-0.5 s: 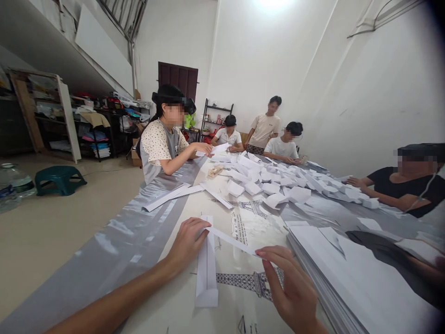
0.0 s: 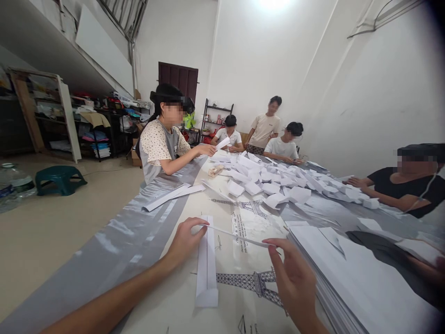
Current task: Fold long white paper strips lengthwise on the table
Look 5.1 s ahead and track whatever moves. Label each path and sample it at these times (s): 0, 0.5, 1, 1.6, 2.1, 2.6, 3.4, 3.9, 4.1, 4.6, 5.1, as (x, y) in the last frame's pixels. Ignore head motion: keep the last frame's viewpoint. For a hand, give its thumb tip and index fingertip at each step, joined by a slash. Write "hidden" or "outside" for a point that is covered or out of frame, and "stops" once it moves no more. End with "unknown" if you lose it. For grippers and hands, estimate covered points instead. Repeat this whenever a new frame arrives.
folded white paper strip: (236, 237) (239, 233) (235, 230) (233, 231) (228, 236) (215, 218) (192, 192) (175, 191) stops
left hand: (205, 226)/(210, 226) (204, 222)/(206, 223) (206, 219)/(203, 217) (202, 217)/(201, 220) (197, 226)/(197, 227) (188, 215)/(188, 214) (174, 200)/(170, 199) (161, 208)/(167, 206) (162, 210)/(167, 208) (162, 209)/(163, 212) (163, 205)/(170, 202)
right hand: (272, 251)/(268, 244) (275, 241)/(273, 236) (273, 238)/(273, 234) (271, 239)/(271, 234) (267, 242)/(266, 237) (265, 241)/(262, 237) (261, 244)/(258, 240) (253, 249)/(248, 248) (252, 250)/(246, 249) (318, 269)/(311, 270) (321, 265)/(315, 269)

